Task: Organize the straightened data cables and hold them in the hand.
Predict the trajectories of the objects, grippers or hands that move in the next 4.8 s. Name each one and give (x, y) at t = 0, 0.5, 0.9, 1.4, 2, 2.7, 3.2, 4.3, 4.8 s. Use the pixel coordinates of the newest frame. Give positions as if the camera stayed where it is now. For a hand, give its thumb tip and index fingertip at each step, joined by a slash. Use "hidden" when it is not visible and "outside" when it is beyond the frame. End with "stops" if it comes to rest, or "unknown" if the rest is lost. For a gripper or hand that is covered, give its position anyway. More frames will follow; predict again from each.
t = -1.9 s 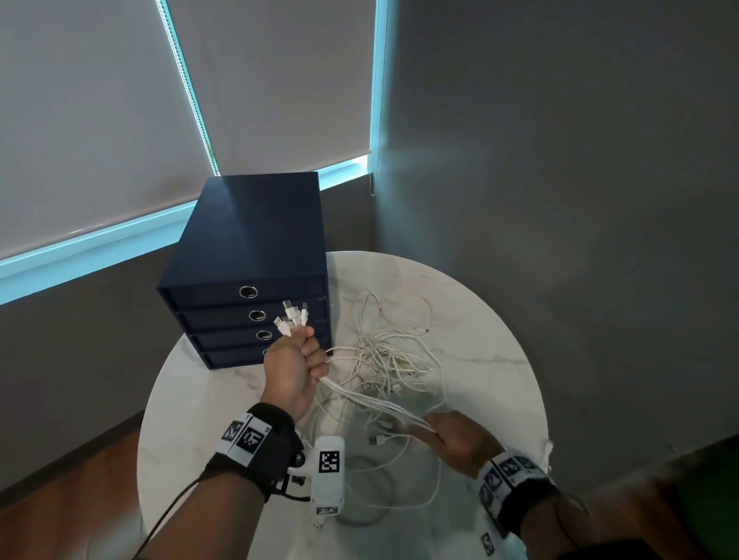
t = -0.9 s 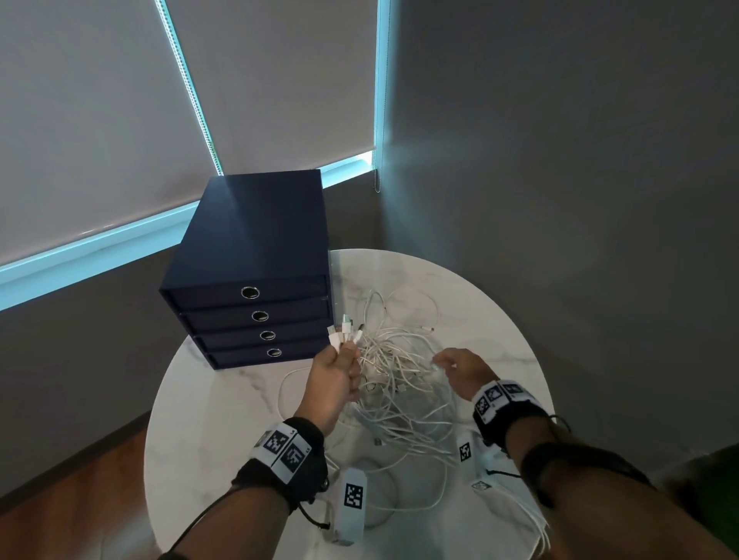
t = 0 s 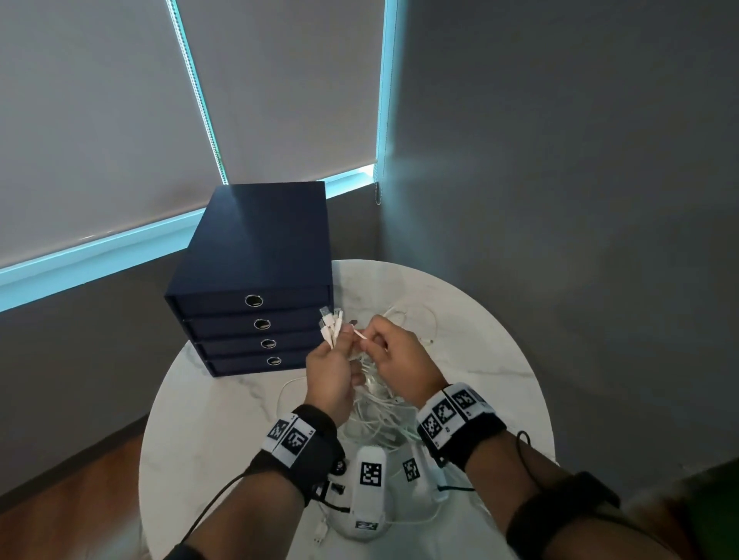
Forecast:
bundle of white data cables: (349, 375) (336, 373) (337, 381) (363, 375) (343, 380) (314, 370) (325, 396) (357, 376) (345, 362)
white data cable: (361, 336) (356, 367) (381, 401) (380, 339) (360, 371) (399, 357) (475, 324) (403, 409) (396, 371)
left hand: (349, 328)/(360, 338) (326, 313)/(336, 315) (334, 319)/(341, 321) (373, 346)/(377, 349) (334, 318)/(347, 324) (292, 309)/(306, 310) (343, 346)/(346, 351) (352, 312)/(367, 318) (327, 308)/(337, 317)
right hand: (364, 343)/(368, 349) (391, 410)/(401, 415) (465, 453)/(468, 456) (376, 303)/(365, 322) (389, 407)/(390, 424) (536, 415)/(528, 426) (529, 326)/(529, 327) (440, 460)/(438, 468) (480, 441)/(480, 447)

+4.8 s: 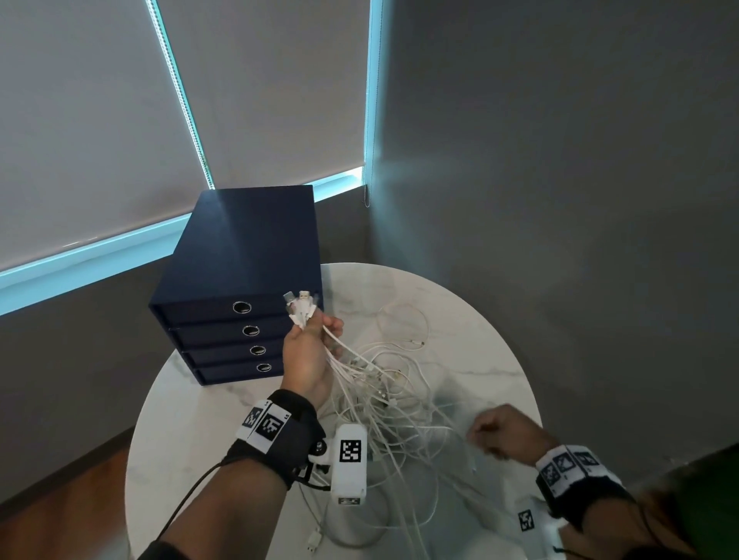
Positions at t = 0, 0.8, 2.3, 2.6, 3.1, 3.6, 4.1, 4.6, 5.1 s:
bundle of white data cables: (336, 367) (358, 372) (346, 426) (339, 432) (356, 404) (346, 415) (342, 437) (345, 412) (370, 430)
white data cable: (387, 375) (420, 380) hidden hidden hidden hidden hidden hidden hidden
white data cable: hidden hidden hidden (433, 417) (398, 351) (403, 328) (416, 349) (358, 370) (421, 342)
left hand: (316, 313)/(326, 322) (332, 306)/(343, 320) (342, 377)/(345, 393) (334, 377)/(340, 395) (357, 347)/(369, 356) (354, 373)/(364, 384) (356, 402)/(360, 421) (349, 355)/(365, 365) (389, 393)/(393, 412)
right hand: (472, 443)/(472, 448) (482, 356)/(478, 356) (446, 412)/(461, 416) (441, 416)/(451, 408) (406, 350)/(406, 355) (432, 307)/(419, 309) (426, 286)/(422, 275) (373, 387)/(366, 388) (420, 299)/(401, 303)

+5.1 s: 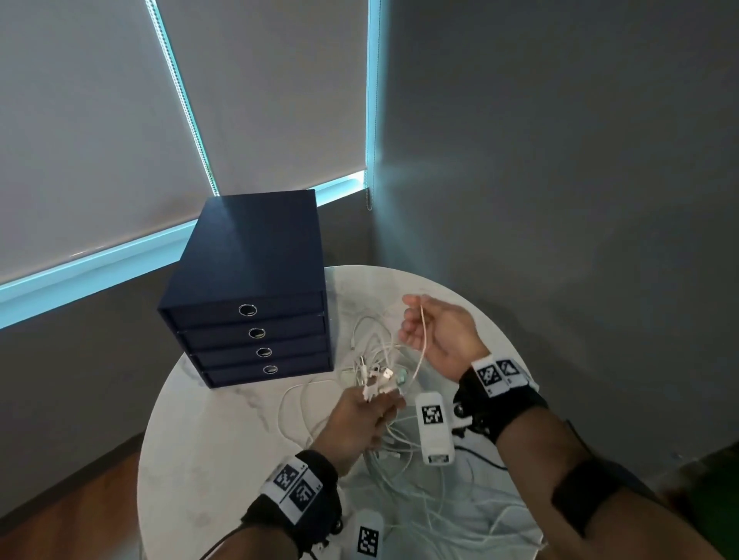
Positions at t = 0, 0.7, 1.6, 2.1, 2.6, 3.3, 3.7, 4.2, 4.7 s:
bundle of white data cables: (375, 427) (346, 386) (310, 387) (354, 395) (345, 376) (324, 366) (349, 372) (360, 379) (368, 374)
white data cable: (424, 341) (366, 369) (427, 362) (389, 372) (379, 372) (425, 369) (443, 365) (367, 356) hidden
left hand: (393, 392)/(397, 409) (345, 321)/(361, 328) (304, 322)/(319, 328) (351, 351)/(366, 366) (325, 330)/(331, 330) (288, 321)/(301, 320) (327, 317)/(339, 324) (344, 323)/(359, 329) (347, 326)/(361, 337)
right hand: (422, 298)/(403, 303) (397, 406)/(399, 420) (521, 348)/(518, 350) (413, 329)/(400, 331) (413, 399)/(418, 402) (575, 421)/(582, 425) (533, 384)/(527, 383) (376, 363)/(380, 372) (383, 370)/(386, 375)

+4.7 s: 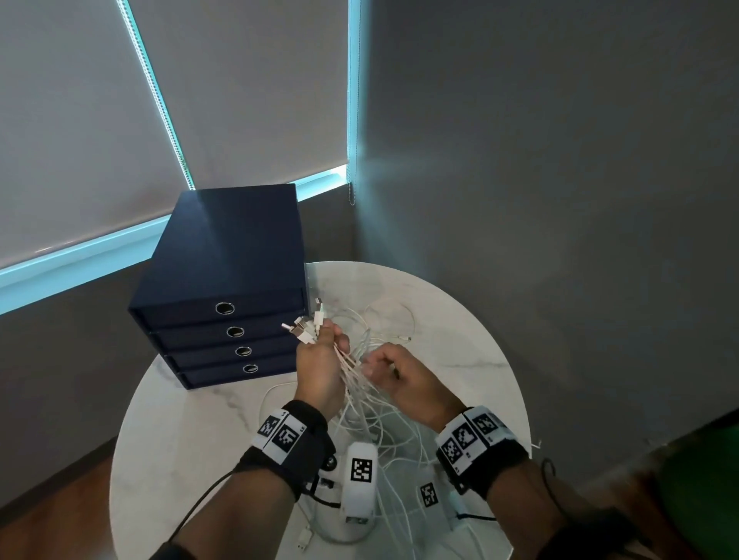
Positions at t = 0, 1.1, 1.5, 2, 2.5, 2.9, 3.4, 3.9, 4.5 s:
bundle of white data cables: (349, 372) (360, 394) (362, 378) (360, 385) (358, 396) (339, 368) (347, 375) (342, 399) (331, 415)
left hand: (327, 323)/(341, 334) (309, 308)/(315, 332) (363, 334)/(368, 352) (358, 355)/(373, 358) (345, 336)/(353, 328) (343, 309)/(342, 326) (323, 333)/(329, 338) (306, 342)/(314, 351) (319, 364)/(324, 377)
right hand: (364, 367)/(368, 372) (512, 421)/(529, 413) (352, 320)/(354, 290) (335, 322)/(317, 304) (316, 336)/(311, 330) (340, 369)/(345, 394) (349, 390)/(372, 406) (445, 431)/(457, 437) (404, 435)/(426, 451)

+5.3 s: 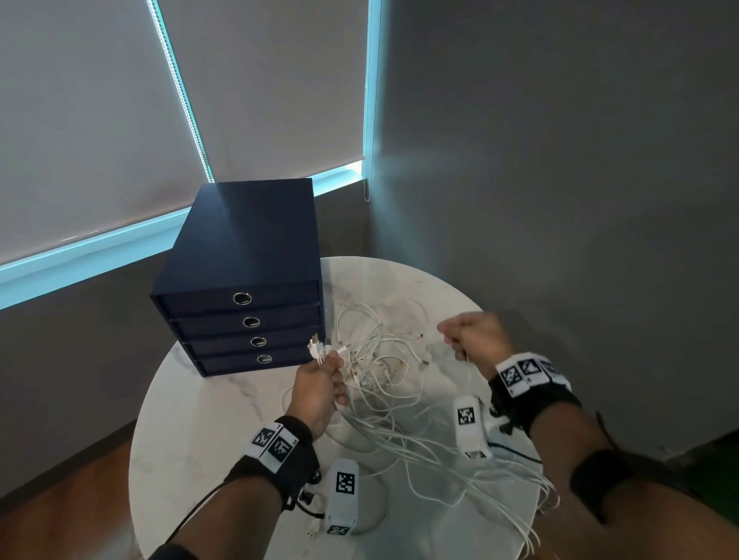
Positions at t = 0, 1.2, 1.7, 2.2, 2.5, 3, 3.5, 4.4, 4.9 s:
bundle of white data cables: (344, 408) (345, 382) (345, 400) (341, 403) (351, 400) (341, 406) (341, 393) (316, 411) (359, 387)
white data cable: (430, 352) (391, 374) (422, 349) (413, 310) (380, 371) (396, 320) (408, 304) (491, 227) (391, 350)
left hand: (336, 358)/(340, 368) (330, 337)/(339, 341) (354, 342)/(353, 352) (356, 351)/(354, 359) (369, 355)/(362, 364) (364, 357)/(360, 362) (356, 337)/(354, 341) (329, 357)/(328, 359) (366, 329)/(377, 336)
right hand: (444, 331)/(441, 333) (408, 380)/(408, 385) (411, 315)/(406, 317) (439, 302)/(433, 292) (379, 361)/(385, 378) (434, 303)/(425, 305) (480, 327)/(483, 305) (542, 180)/(518, 186) (400, 335)/(386, 344)

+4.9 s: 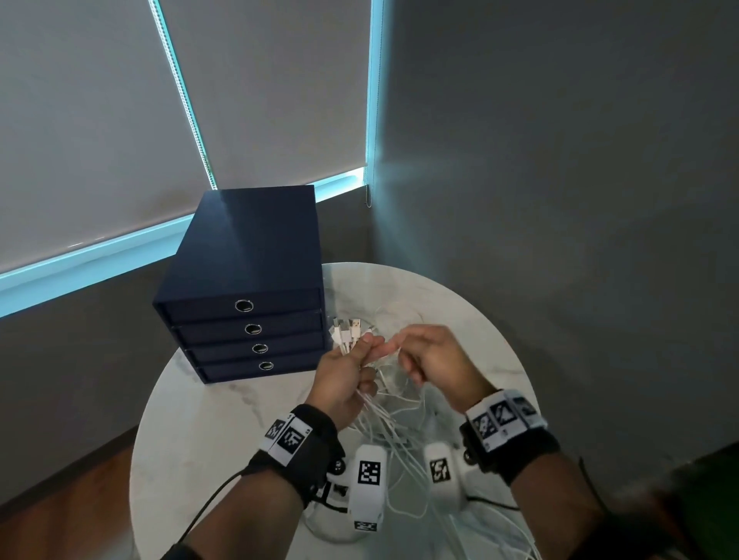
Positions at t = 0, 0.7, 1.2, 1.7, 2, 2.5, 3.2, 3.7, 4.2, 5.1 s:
bundle of white data cables: (363, 395) (337, 394) (372, 407) (362, 412) (344, 402) (349, 373) (353, 429) (319, 431) (317, 434) (312, 449)
white data cable: (395, 358) (430, 365) (449, 444) (466, 323) (528, 336) hidden hidden hidden hidden hidden
left hand: (370, 336)/(381, 343) (334, 335)/(345, 336) (386, 347)/(393, 353) (372, 349)/(380, 359) (338, 332)/(341, 357) (329, 304)/(334, 333) (289, 349)/(295, 373) (305, 354)/(306, 379) (315, 369)/(313, 392) (312, 386)/(310, 410)
right hand: (404, 342)/(390, 352) (490, 378)/(487, 385) (517, 456)/(519, 462) (472, 313)/(465, 319) (586, 351)/(573, 363) (361, 410)/(370, 424) (550, 478)/(558, 494) (560, 486)/(551, 461) (399, 377)/(400, 387) (354, 363)/(354, 361)

